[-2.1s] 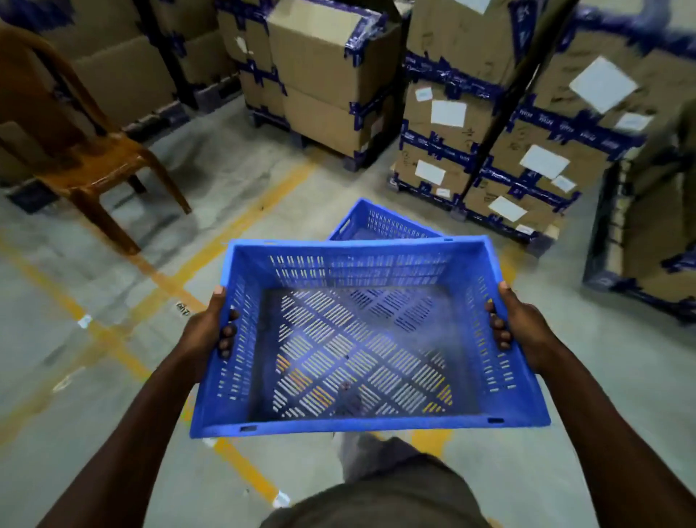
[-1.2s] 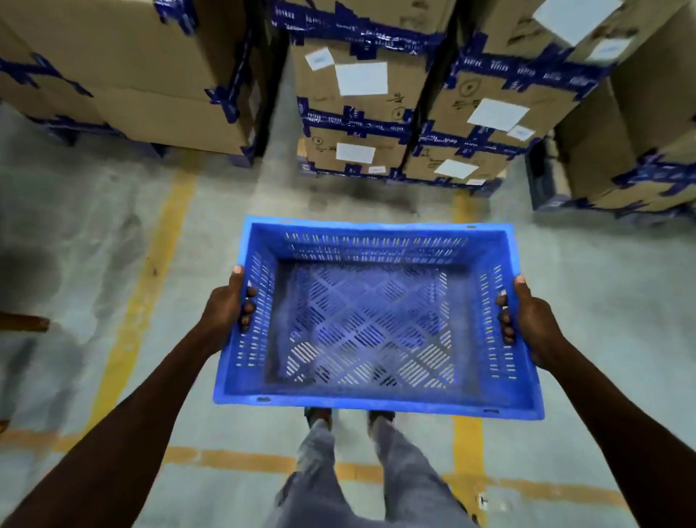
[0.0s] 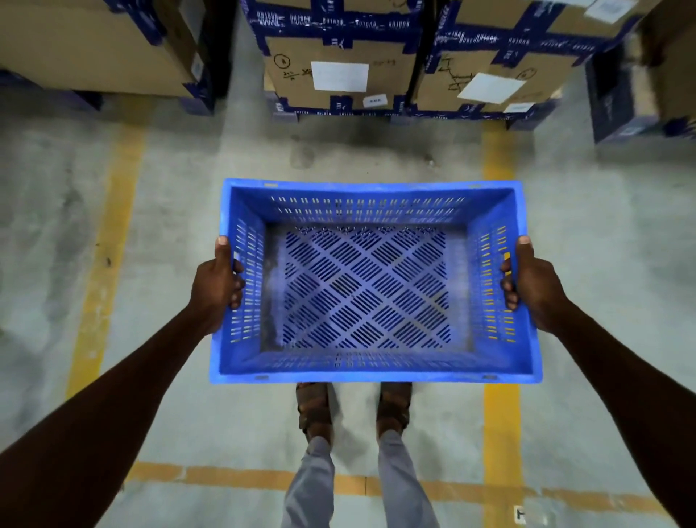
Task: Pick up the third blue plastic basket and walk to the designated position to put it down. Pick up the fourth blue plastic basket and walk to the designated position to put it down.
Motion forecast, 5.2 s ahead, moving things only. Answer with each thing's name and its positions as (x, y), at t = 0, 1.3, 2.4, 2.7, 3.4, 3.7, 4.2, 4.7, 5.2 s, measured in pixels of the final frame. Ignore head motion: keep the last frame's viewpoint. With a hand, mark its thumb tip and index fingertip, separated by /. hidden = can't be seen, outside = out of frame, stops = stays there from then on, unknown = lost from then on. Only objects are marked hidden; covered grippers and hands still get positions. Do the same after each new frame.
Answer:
left hand: (223, 234)/(239, 269) outside/(513, 407) unknown

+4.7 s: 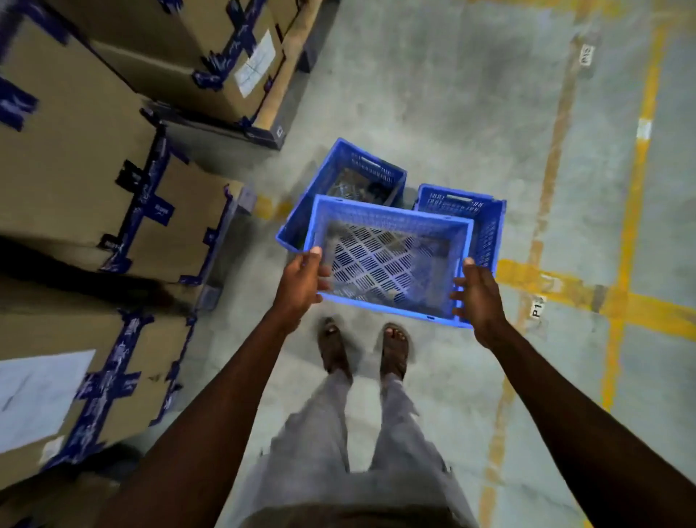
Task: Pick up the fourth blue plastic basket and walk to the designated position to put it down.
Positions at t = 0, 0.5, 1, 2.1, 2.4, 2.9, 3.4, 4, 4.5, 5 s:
blue plastic basket with stained lattice bottom: (388, 261) (381, 263) (381, 264) (349, 270) (332, 334) outside outside outside outside hidden
left hand: (318, 251)/(326, 263) (308, 224)/(306, 241) (310, 219)/(317, 239) (141, 281)/(179, 308) (110, 451)/(165, 461) outside outside unknown
right hand: (466, 261)/(460, 273) (460, 245)/(460, 262) (464, 242)/(452, 261) (499, 142)/(487, 178) (424, 158)/(428, 197) (276, 462)/(312, 435) outside outside unknown

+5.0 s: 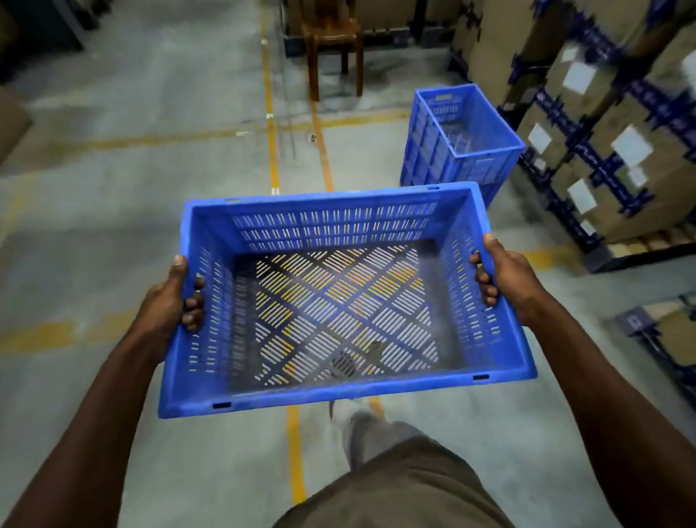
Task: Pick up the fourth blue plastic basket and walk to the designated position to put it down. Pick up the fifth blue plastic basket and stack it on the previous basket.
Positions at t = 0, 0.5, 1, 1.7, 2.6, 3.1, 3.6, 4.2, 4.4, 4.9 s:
blue plastic basket with stained lattice bottom: (344, 303) (327, 155) (354, 78) (453, 67) (480, 88) (473, 91) stops
left hand: (183, 255)/(202, 284) (226, 91)/(232, 115) (294, 13)/(295, 34) (433, 10)/(427, 27) (474, 40)/(465, 52) (468, 41)/(459, 54) (472, 38)/(463, 51) (464, 47)/(457, 51) (473, 48)/(472, 58) (489, 86)/(500, 102)
right hand: (486, 233)/(473, 260) (430, 110)/(419, 133) (439, 53)/(426, 73) (522, 65)/(506, 75) (535, 94)/(516, 103) (529, 98)/(510, 108) (531, 97)/(512, 107) (507, 89)/(514, 106) (497, 75)/(507, 92) (478, 96)/(478, 147)

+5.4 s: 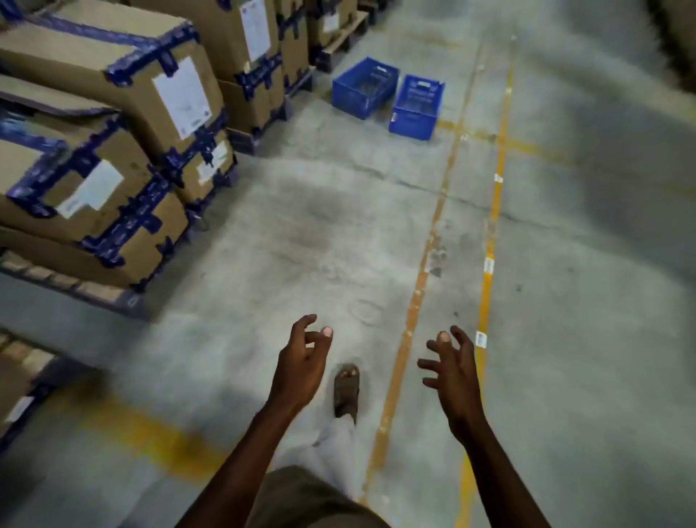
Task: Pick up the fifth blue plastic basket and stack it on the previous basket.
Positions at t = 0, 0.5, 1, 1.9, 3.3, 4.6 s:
blue plastic basket with solid bottom: (418, 107) (418, 107) (418, 107) (418, 107) (418, 107) (433, 70)
left hand: (327, 329)/(320, 318) (421, 145)/(416, 148) (471, 56)/(469, 61) (506, 5)/(504, 9) (449, 16)/(450, 20) (423, 71)/(433, 75)
right hand: (441, 335)/(449, 325) (493, 175)/(492, 178) (522, 78)/(518, 86) outside/(541, 12) outside/(455, 1) (429, 38)/(436, 42)

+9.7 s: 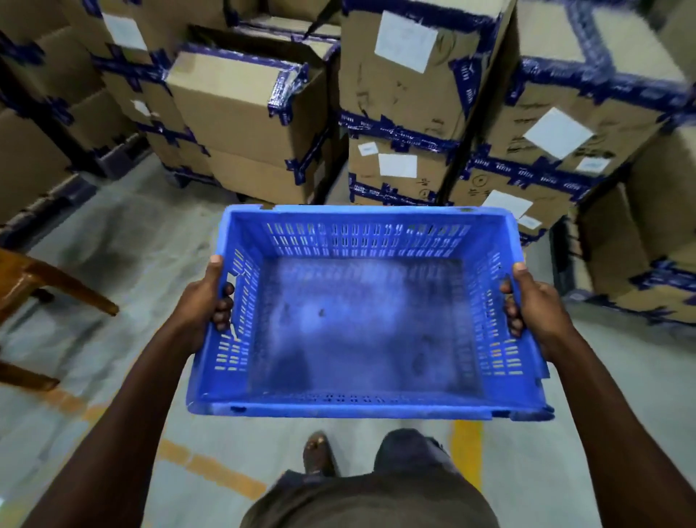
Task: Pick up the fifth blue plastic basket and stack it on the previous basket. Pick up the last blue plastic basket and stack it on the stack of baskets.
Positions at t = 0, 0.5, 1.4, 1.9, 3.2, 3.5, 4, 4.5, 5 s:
blue plastic basket with solid bottom: (370, 314) (394, 244) (408, 232) (401, 237) (472, 274) (472, 274) hidden hidden hidden
left hand: (220, 254)/(226, 291) (288, 180)/(285, 212) (310, 174)/(303, 203) (306, 172)/(303, 203) (680, 387)/(661, 349) outside outside outside outside
right hand: (517, 257)/(503, 290) (528, 232)/(514, 258) (540, 230)/(525, 257) (537, 232)/(519, 259) outside outside outside outside outside

